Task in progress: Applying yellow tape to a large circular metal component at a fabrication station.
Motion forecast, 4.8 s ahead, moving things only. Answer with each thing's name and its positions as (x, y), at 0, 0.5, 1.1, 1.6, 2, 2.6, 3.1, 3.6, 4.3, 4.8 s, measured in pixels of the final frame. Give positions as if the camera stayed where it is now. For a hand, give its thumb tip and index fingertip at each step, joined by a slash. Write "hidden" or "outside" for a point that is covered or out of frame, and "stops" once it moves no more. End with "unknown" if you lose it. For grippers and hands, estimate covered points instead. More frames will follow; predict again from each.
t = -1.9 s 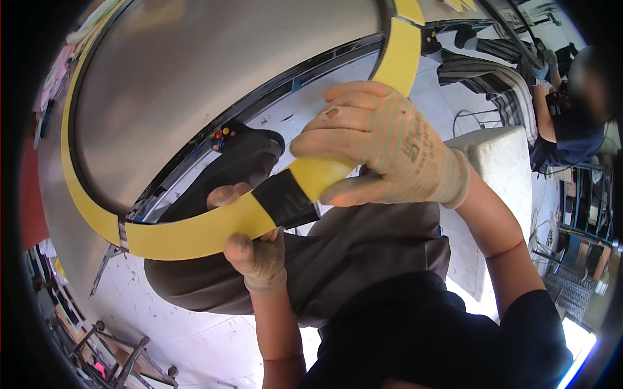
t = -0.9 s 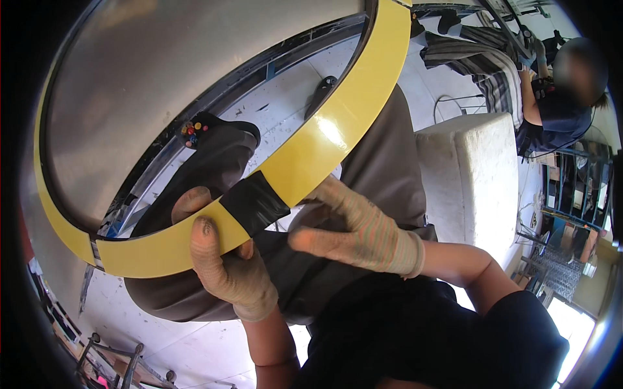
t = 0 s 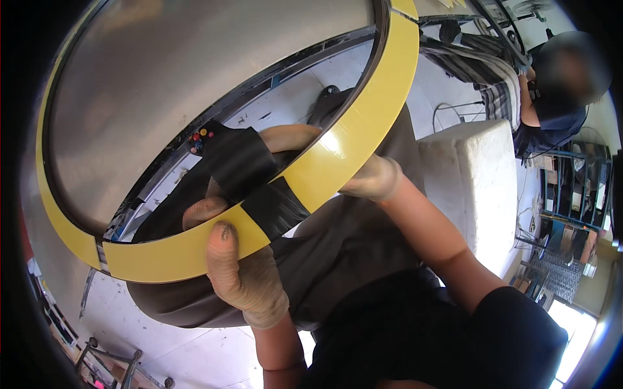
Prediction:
large metal ring with yellow curved strips: (275, 209) (240, 203) (280, 204) (245, 214) (284, 188) (288, 200) (298, 204) (317, 182) (362, 76) (303, 161)
black tape roll: (238, 160) (243, 181) (247, 154) (257, 162) (326, 226) (264, 146) (327, 231) hidden hidden (308, 204)
left hand: (211, 230)/(217, 195) (200, 207)/(213, 166) (213, 230)/(218, 192) (217, 214)/(216, 174) (221, 216)/(219, 169) (222, 232)/(214, 189) (231, 235)/(225, 189) (324, 253)/(238, 217) (348, 172)/(301, 121) (378, 269)/(384, 259)
right hand: (320, 195)/(267, 168) (248, 158)/(212, 200) (281, 173)/(248, 154) (277, 135)/(241, 176) (333, 247)/(328, 242) (470, 155)/(390, 160) (338, 257)/(328, 254) (406, 206)/(376, 108) outside outside

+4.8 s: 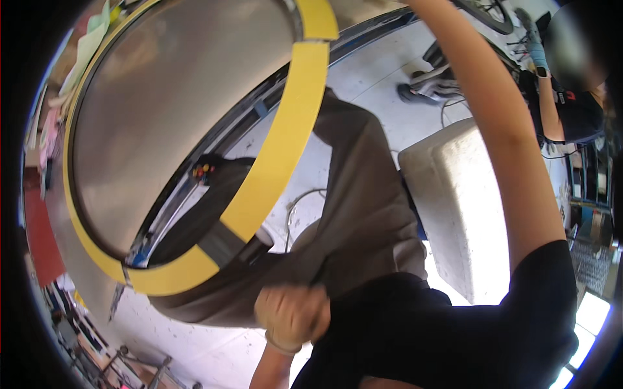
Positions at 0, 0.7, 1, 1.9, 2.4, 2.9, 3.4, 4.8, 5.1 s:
large metal ring with yellow curved strips: (243, 219) (243, 219) (243, 219) (243, 219) (243, 219) (243, 219) (243, 219) (213, 235) (225, 239)
black tape roll: (257, 245) (239, 240) (247, 230) (243, 226) (260, 264) (310, 261) (403, 162) (209, 153) (234, 188)
black-handled knife: hidden (296, 291) (286, 299) (268, 245) (378, 211) outside outside hidden hidden
left hand: (323, 295)/(323, 288) (250, 224)/(231, 214) (245, 224)/(231, 209) (242, 216)/(226, 207) (284, 262)/(251, 227) (327, 269)/(317, 246) (383, 180)/(375, 132) (213, 270)/(166, 243) (251, 252)/(198, 221)
right hand: outside (295, 295)/(277, 276) (287, 301)/(269, 277) (247, 238)/(258, 243) (383, 195)/(365, 195) outside (384, 236)/(387, 182) (240, 192)/(224, 146) (268, 218)/(254, 183)

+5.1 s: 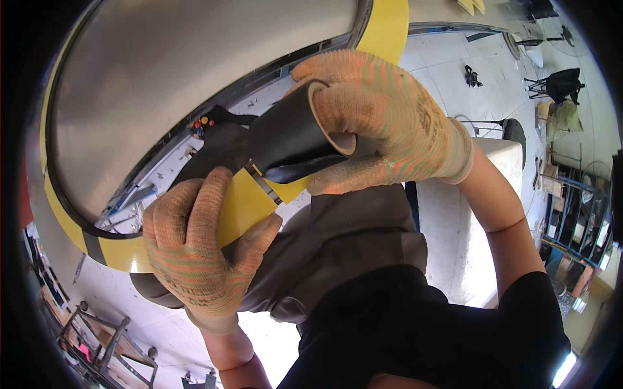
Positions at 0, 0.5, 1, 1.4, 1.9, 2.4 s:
large metal ring with yellow curved strips: (248, 197) (227, 220) (232, 213) (238, 192) (242, 191) (236, 168)
black tape roll: (300, 131) (289, 146) (276, 137) (256, 135) (249, 140) (245, 101)
left hand: (277, 220)/(218, 166) (266, 215)/(207, 168) (261, 220)/(200, 174) (258, 214)/(205, 171) (264, 204)/(227, 161) (262, 199)/(220, 165)
right hand: (324, 182)/(333, 133) (325, 189)/(297, 134) (321, 172)/(290, 129) (313, 189)/(244, 125) (294, 179)/(228, 122) (307, 194)/(252, 100)

